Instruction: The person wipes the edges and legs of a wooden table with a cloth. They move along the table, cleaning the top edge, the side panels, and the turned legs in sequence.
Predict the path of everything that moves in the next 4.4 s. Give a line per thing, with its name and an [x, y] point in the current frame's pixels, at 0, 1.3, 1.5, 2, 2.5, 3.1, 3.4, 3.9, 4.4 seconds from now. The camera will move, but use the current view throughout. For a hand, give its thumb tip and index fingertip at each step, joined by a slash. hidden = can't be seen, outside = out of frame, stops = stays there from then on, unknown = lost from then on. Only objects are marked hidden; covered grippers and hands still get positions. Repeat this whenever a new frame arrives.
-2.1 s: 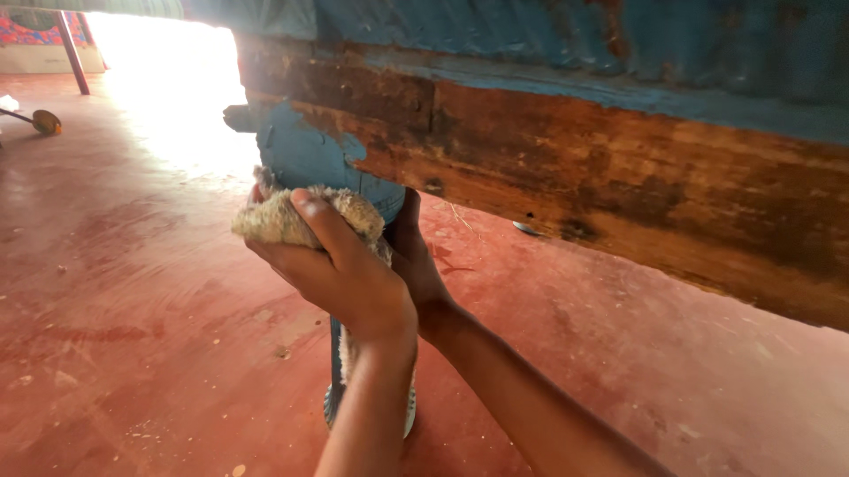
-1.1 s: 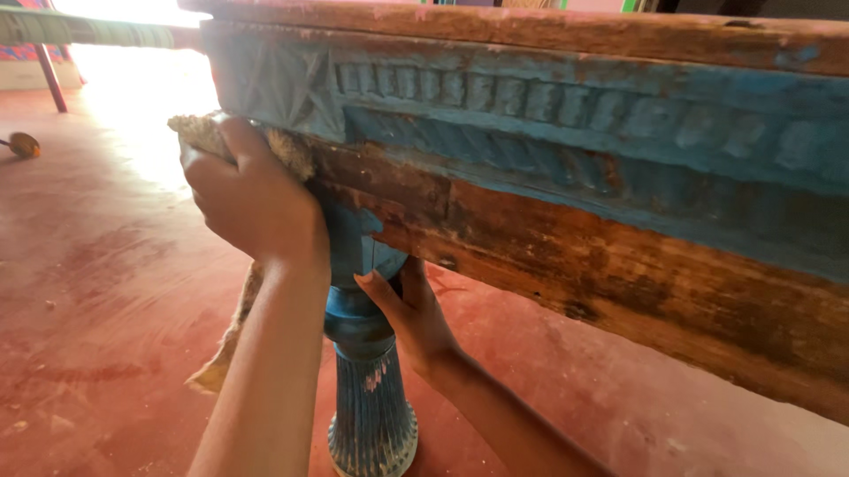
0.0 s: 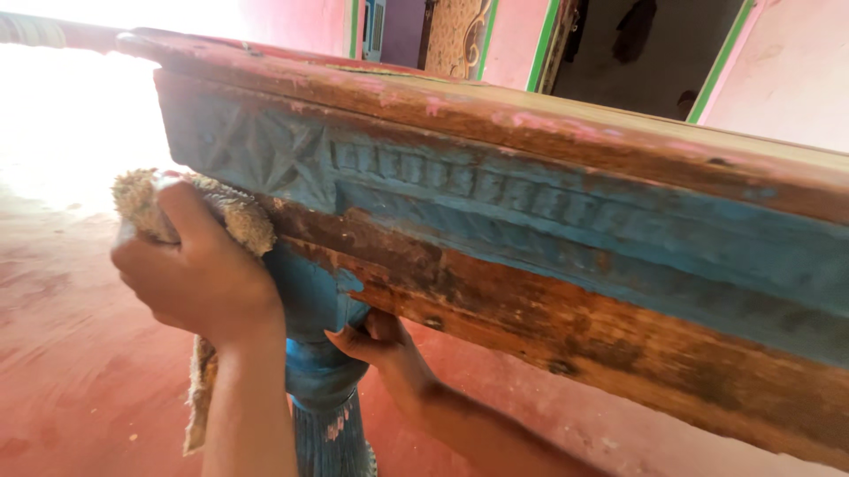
fluffy beige and purple cloth: [199, 215] [240, 231] [249, 236] [218, 305] [191, 122] [117, 41] [138, 27] [216, 43] [253, 50]
left hand: [174, 187]/[184, 233] [193, 188]/[211, 220] [178, 189]/[213, 219] [126, 169]/[159, 174] [123, 55]/[147, 59] [128, 62]/[140, 56] [143, 30]/[172, 35] [203, 10]/[232, 29] [235, 15]/[262, 26]
right hand: [342, 335]/[341, 317] [372, 230]/[314, 72] [392, 222]/[326, 80] [432, 212]/[365, 133] [393, 171]/[373, 116] [348, 164]/[277, 77] [369, 173]/[335, 121] [369, 132]/[363, 140] [309, 46]/[308, 71]

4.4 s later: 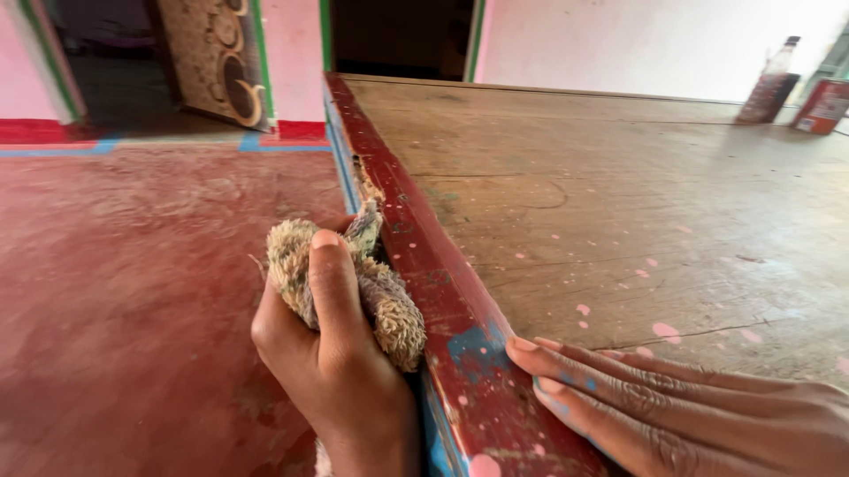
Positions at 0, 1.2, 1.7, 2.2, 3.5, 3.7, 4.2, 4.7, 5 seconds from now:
fluffy beige and purple cloth: [356, 281] [319, 270] [367, 253] [376, 245] [511, 225] [511, 225] [486, 243] [428, 169] [520, 277]
left hand: [321, 241]/[359, 231] [284, 219]/[305, 210] [358, 221]/[378, 235] [384, 214]/[356, 230] [265, 55]/[340, 132] [326, 120]/[372, 154] [303, 211]/[358, 162] [260, 218]/[339, 166] [259, 224]/[346, 171]
right hand: [649, 326]/[535, 310] [549, 429]/[487, 321] outside/[546, 325] outside/[596, 341] [688, 99]/[548, 49] [520, 198]/[479, 125] [457, 289]/[441, 197] [384, 152]/[370, 148] [468, 302]/[416, 231]

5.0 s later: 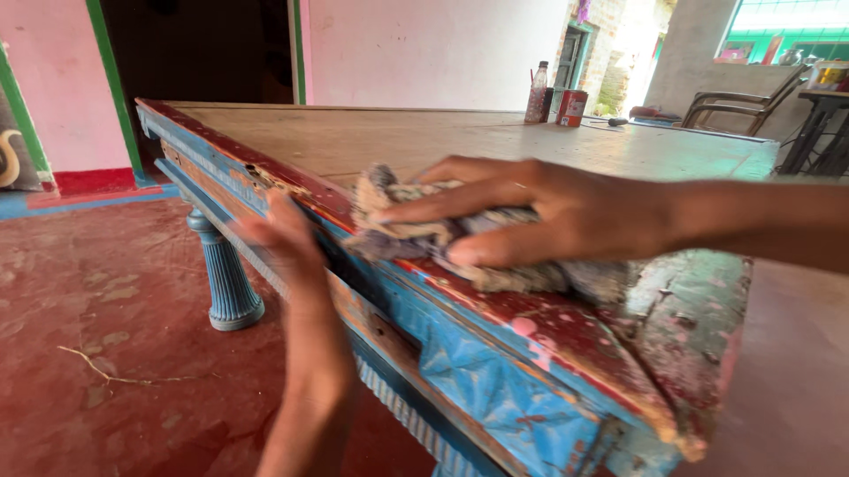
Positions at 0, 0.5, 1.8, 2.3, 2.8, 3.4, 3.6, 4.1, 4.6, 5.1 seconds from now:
fluffy beige and purple cloth: [471, 238] [351, 182] [353, 215] [338, 217] [367, 236] [358, 203] [404, 237] [172, 417] [289, 470] [349, 333]
left hand: [251, 239]/[274, 193] [381, 238]/[271, 191] [419, 325]/[262, 215] [418, 321]/[252, 202] [388, 340]/[271, 211] [417, 305]/[220, 191] [391, 328]/[252, 233] [249, 431]/[249, 322] [284, 448]/[249, 383] [341, 282]/[326, 256]
right hand: [459, 254]/[386, 221] [308, 177]/[285, 154] [333, 238]/[292, 198] [320, 240]/[300, 209] [361, 264]/[325, 216] [347, 226]/[306, 196] [427, 277]/[360, 234] outside [419, 189]/[427, 151] [416, 265]/[439, 273]

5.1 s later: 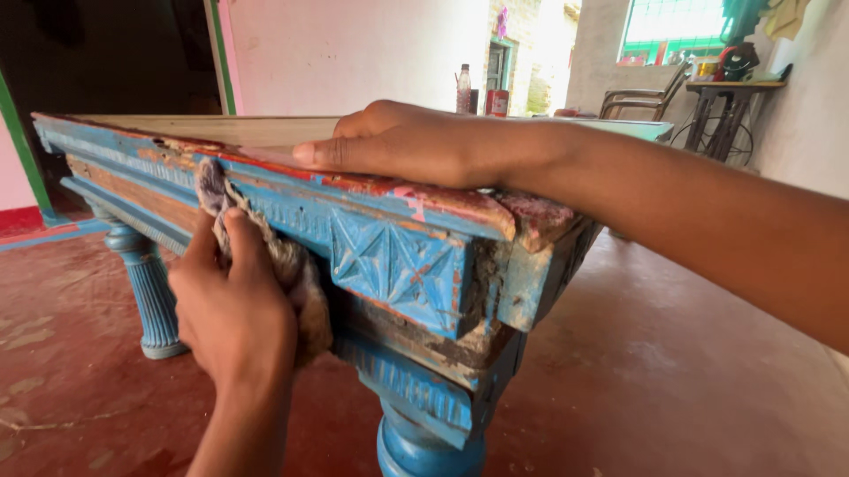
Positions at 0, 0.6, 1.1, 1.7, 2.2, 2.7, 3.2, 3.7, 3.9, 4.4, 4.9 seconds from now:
fluffy beige and purple cloth: [265, 258] [274, 261] [384, 324] [373, 348] [339, 331] [410, 378] [382, 298] [339, 336] [230, 300] [201, 215] [213, 203]
left hand: [241, 187]/[232, 185] [243, 193]/[251, 203] [396, 313]/[377, 261] [386, 335]/[323, 313] [344, 294]/[311, 262] [434, 384]/[393, 314] [394, 272]/[356, 245] [344, 312]/[307, 283] [238, 259]/[205, 248] [193, 193]/[181, 193] [221, 211]/[182, 213]
right hand: [304, 156]/[345, 198] [321, 164]/[361, 208] [325, 175]/[364, 213] [326, 172]/[341, 198] [330, 186]/[346, 186] [342, 185]/[349, 194] [341, 199]/[311, 193] [318, 173]/[347, 197] [318, 173]/[350, 205] [319, 174]/[334, 210] [279, 168]/[301, 201]

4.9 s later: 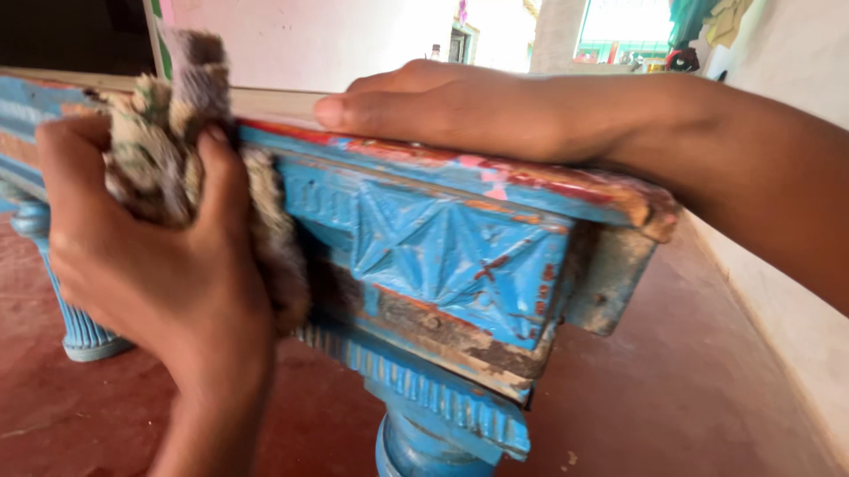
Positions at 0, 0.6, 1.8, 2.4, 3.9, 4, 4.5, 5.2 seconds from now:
fluffy beige and purple cloth: [192, 172] [194, 181] [170, 208] [211, 179] [286, 372] [317, 384] outside outside
left hand: [203, 183]/[148, 184] [198, 141]/[105, 139] [153, 161]/[76, 142] [199, 111]/[177, 103] [247, 374]/[194, 373] [289, 392]/[227, 396] outside/[405, 463] outside
right hand: [319, 116]/[321, 171] [287, 106]/[306, 155] [328, 101]/[325, 158] [349, 110]/[348, 178] [750, 285]/[751, 222] [686, 337]/[691, 284] outside/[571, 392] outside

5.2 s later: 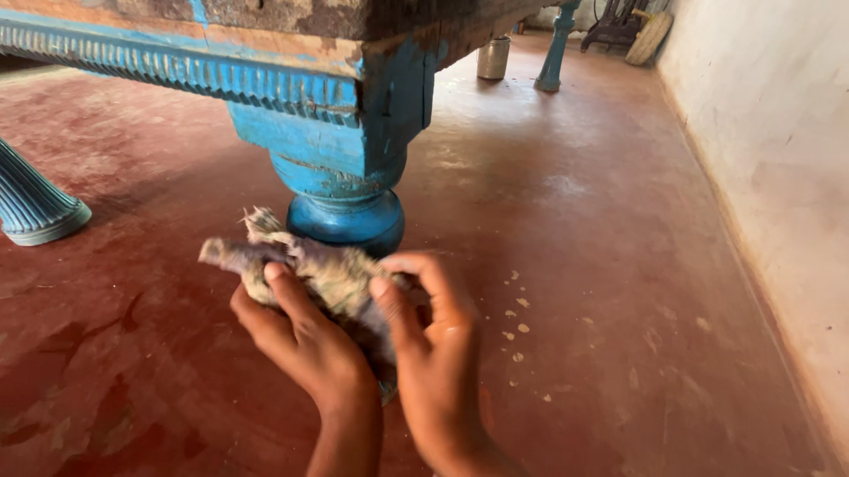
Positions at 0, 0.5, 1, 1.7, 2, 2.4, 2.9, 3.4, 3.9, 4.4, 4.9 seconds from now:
fluffy beige and purple cloth: [318, 281] [355, 199] [320, 357] [355, 211] [358, 231] [355, 245] [346, 246] [378, 259] [345, 274] [267, 413] [276, 299]
left hand: [272, 263]/[256, 254] [358, 211]/[276, 175] [299, 342]/[256, 307] [320, 207]/[226, 167] [306, 213]/[254, 173] [346, 267]/[282, 228] [302, 254]/[280, 207] [288, 234]/[287, 176] [257, 303]/[258, 252] [198, 391]/[200, 326] [204, 308]/[182, 273]
right hand: [381, 272]/[390, 254] [434, 185]/[454, 167] [374, 356]/[388, 354] [403, 204]/[438, 158] [412, 215]/[403, 187] [419, 187]/[402, 175] [397, 187]/[401, 163] [421, 181]/[413, 166] [370, 240]/[367, 203] [279, 348]/[257, 343] [431, 231]/[424, 216]

